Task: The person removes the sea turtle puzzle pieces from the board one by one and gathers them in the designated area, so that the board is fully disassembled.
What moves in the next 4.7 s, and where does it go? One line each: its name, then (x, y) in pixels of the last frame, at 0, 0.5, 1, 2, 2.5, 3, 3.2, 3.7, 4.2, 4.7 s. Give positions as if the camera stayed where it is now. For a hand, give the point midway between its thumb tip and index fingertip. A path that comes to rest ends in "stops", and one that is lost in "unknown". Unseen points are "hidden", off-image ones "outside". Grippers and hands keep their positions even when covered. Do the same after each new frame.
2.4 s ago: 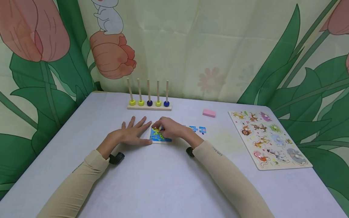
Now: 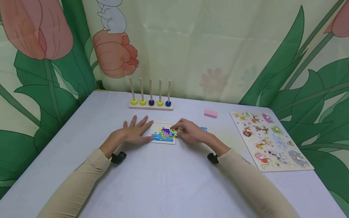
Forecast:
yellow and blue turtle puzzle piece: (175, 133) (183, 136) (183, 137) (184, 137) (184, 137) (184, 137) (184, 137) hidden hidden hidden
right hand: (175, 132) (185, 136) (186, 137) (187, 137) (186, 138) (187, 137) (187, 137) (175, 132) (166, 130) (166, 130)

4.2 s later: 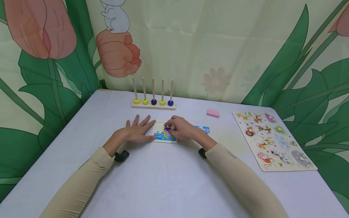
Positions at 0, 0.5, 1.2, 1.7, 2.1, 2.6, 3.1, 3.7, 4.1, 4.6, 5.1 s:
purple and green turtle puzzle piece: (166, 131) (167, 132) (167, 131) (166, 131) (167, 130) (167, 130) (171, 131) (190, 133) (197, 136) stops
right hand: (168, 129) (168, 130) (168, 129) (167, 130) (166, 130) (166, 129) (174, 130) (191, 135) (200, 137) stops

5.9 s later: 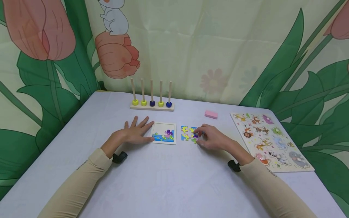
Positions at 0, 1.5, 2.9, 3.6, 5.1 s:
purple and blue turtle puzzle piece: (170, 133) (170, 133) (170, 132) (169, 131) (205, 138)
right hand: (198, 139) (170, 135) (170, 134) (170, 134) (207, 140)

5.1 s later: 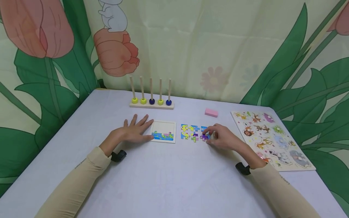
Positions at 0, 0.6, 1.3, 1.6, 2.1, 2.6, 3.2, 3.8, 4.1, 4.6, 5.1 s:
right hand: (207, 139) (207, 139) (200, 137) (186, 136) (167, 135) (159, 135) stops

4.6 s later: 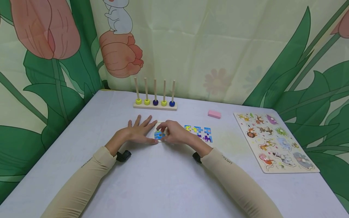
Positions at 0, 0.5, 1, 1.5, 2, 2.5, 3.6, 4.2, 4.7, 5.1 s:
blue corner puzzle piece: (159, 135) (159, 135) (166, 137) (182, 143) (188, 146) stops
right hand: (160, 135) (161, 135) (170, 138) (185, 144) (192, 147) (192, 148) (191, 148) (186, 145) (172, 138) (169, 137)

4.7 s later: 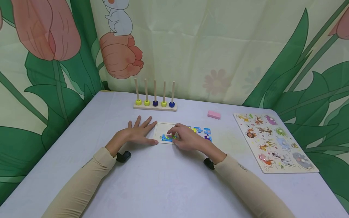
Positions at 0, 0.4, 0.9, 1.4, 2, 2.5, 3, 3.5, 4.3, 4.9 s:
blue, green and pink puzzle piece: (166, 138) (166, 138) (166, 139) (166, 138) (166, 138) (166, 138) (165, 138) (171, 139) (193, 144) (198, 147)
right hand: (171, 138) (168, 137) (168, 138) (169, 138) (168, 137) (167, 139) (166, 140) (171, 139) (193, 147) (200, 150)

